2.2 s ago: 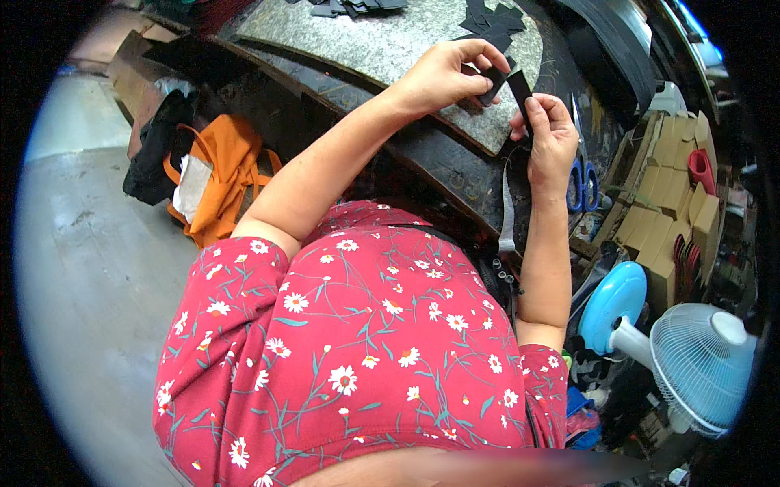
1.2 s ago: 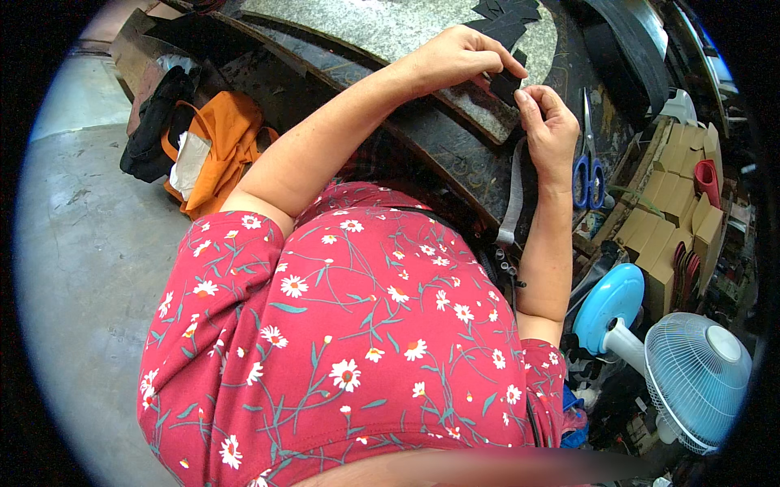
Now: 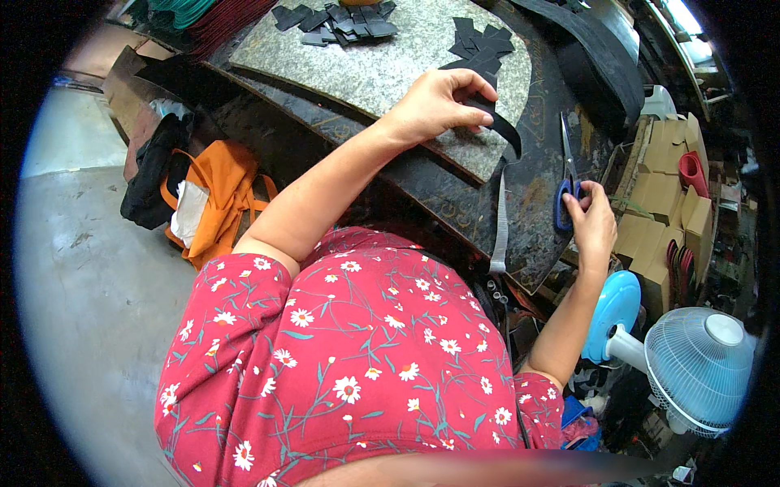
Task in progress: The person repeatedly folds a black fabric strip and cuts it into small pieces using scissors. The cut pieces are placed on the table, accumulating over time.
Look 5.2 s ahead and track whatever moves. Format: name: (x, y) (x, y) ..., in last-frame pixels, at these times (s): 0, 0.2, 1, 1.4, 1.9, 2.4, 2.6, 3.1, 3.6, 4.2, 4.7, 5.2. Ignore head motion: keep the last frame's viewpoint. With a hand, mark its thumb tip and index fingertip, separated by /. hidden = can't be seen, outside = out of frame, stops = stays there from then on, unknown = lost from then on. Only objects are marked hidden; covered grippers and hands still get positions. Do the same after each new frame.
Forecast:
blue-handled scissors: (569, 177) (570, 181) (520, 211) (529, 198) (577, 179) (575, 185) (575, 185) (575, 185) (575, 185) (575, 185) (573, 179) (580, 191)
long black fabric strip: (502, 177) (516, 178) (531, 136) (503, 187) (503, 187) (509, 209) (515, 194) (514, 196) (511, 203) (511, 204) (509, 180) (499, 181)
small black fabric piece: hidden hidden hidden hidden (484, 71) (484, 69) (484, 68) (494, 113) (494, 115) (495, 116) (497, 119) (489, 115)
left hand: (491, 118)/(495, 100) (489, 110)/(490, 97) (503, 109)/(491, 91) (477, 93)/(474, 74) (414, 27)/(414, 9) (484, 82)/(485, 72) (472, 69)/(482, 58) (484, 103)/(503, 100) (484, 102)/(505, 103) (496, 114)/(505, 101) (497, 111)/(506, 103) (496, 108)/(501, 98)
right hand: (569, 194)/(587, 188) (567, 211)/(585, 204) (522, 239)/(505, 229) (527, 225)/(522, 226) (577, 198)/(591, 200) (498, 141)/(502, 129) (516, 115)/(514, 116) (518, 117)/(517, 117) (508, 118)/(510, 116) (506, 118)/(513, 115) (576, 172)/(587, 171) (573, 212)/(579, 203)

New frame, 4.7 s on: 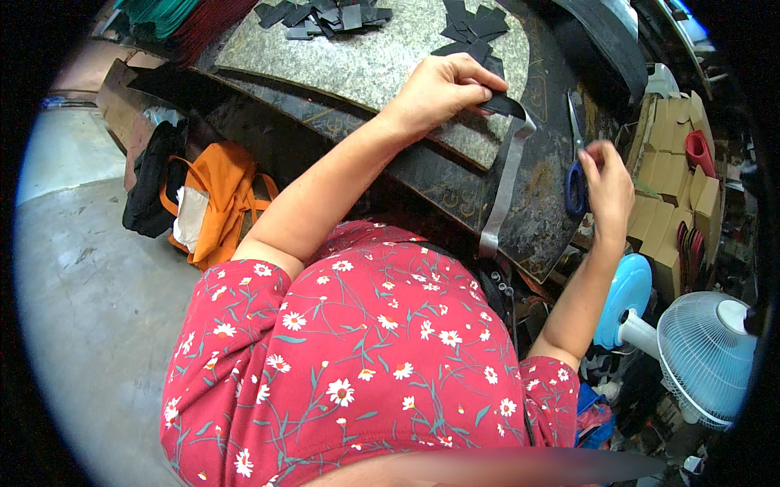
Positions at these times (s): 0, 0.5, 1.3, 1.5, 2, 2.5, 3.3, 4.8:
blue-handled scissors: (576, 161) (584, 173) (534, 204) (527, 201) (579, 158) stops
long black fabric strip: (511, 164) (501, 166) (509, 182) (502, 184) (502, 184) (505, 182) (515, 179) (505, 204)
small black fabric piece: (494, 102) (485, 98) (501, 101) (483, 85) hidden hidden hidden hidden
small black fabric piece: hidden hidden hidden hidden (473, 62) (483, 56) (491, 98) (497, 106)
left hand: (493, 94)/(502, 85) (492, 90)/(497, 80) (506, 97)/(507, 80) (484, 79)/(488, 63) (442, 33)/(440, 17) (475, 60)/(476, 50) (505, 103)/(500, 101) (486, 100)/(514, 97)
right hand: (579, 153)/(591, 152) (578, 196)/(585, 186) (521, 226)/(525, 220) (525, 222)/(530, 219) (583, 170)/(599, 173) (522, 118)/(522, 117) (511, 122)/(503, 119) (504, 112)/(510, 113)

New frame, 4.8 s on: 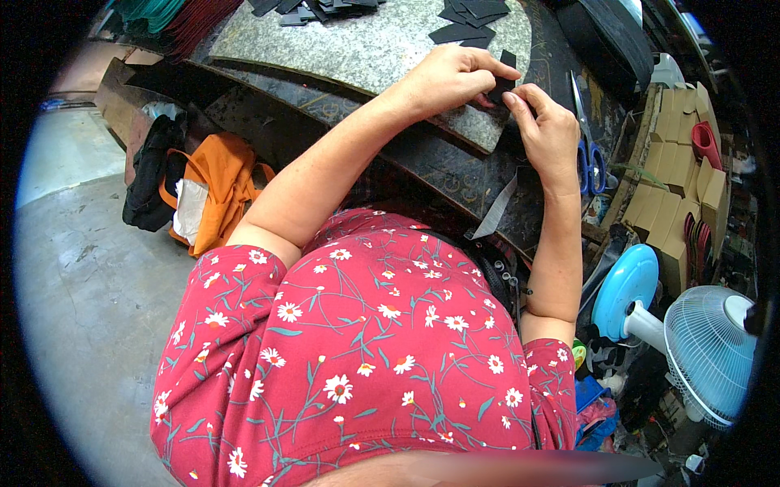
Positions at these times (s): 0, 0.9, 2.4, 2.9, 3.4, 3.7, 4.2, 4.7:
long black fabric strip: (508, 189) (520, 171) (548, 131) (547, 146) (539, 155) (546, 159) (518, 136) (503, 167)
small black fabric piece: (498, 88) (500, 91) (494, 70) (511, 108) (468, 79) (479, 91) stops
left hand: (487, 82)/(516, 79) (488, 86)/(512, 75) (477, 71)/(507, 56) (500, 90)/(518, 89) (460, 62)/(476, 53) (505, 103)/(503, 76) (445, 73)/(442, 75) (451, 110)/(457, 82)
right hand: (506, 95)/(512, 96) (515, 100)/(526, 99) (585, 181)/(588, 167) (548, 123)/(557, 100) (534, 149)/(534, 150) (546, 150)/(541, 147) (566, 179)/(561, 178) (568, 181)/(565, 176)

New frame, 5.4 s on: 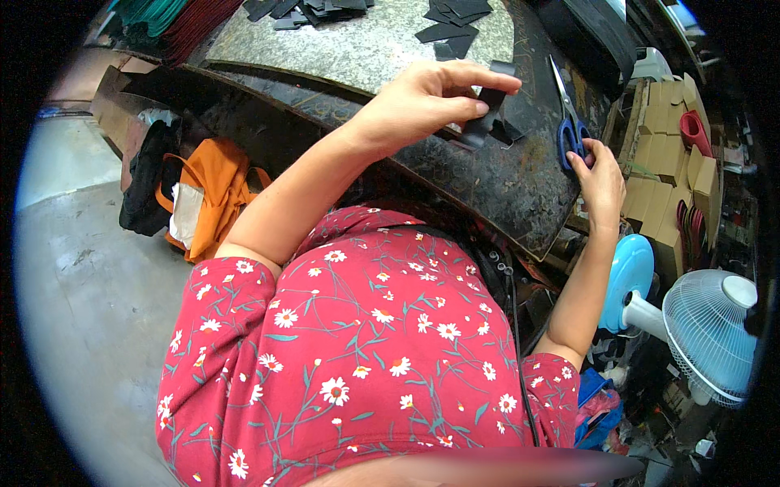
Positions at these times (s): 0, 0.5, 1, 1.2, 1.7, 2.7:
blue-handled scissors: (569, 117) (569, 158) (527, 188) (527, 181) (527, 188) (528, 189)
long black fabric strip: (485, 112) (506, 70) (512, 71) (513, 74) (506, 78) (515, 100)
left hand: (485, 114)/(516, 90) (506, 107)/(515, 23) (512, 114)/(520, 28) (513, 117)/(521, 29) (510, 98)/(515, 28) (517, 126)/(520, 30)
right hand: (574, 153)/(588, 145) (557, 196)/(553, 177) (507, 227)/(517, 199) (508, 231)/(517, 202) (512, 233)/(521, 211) (505, 232)/(520, 206)

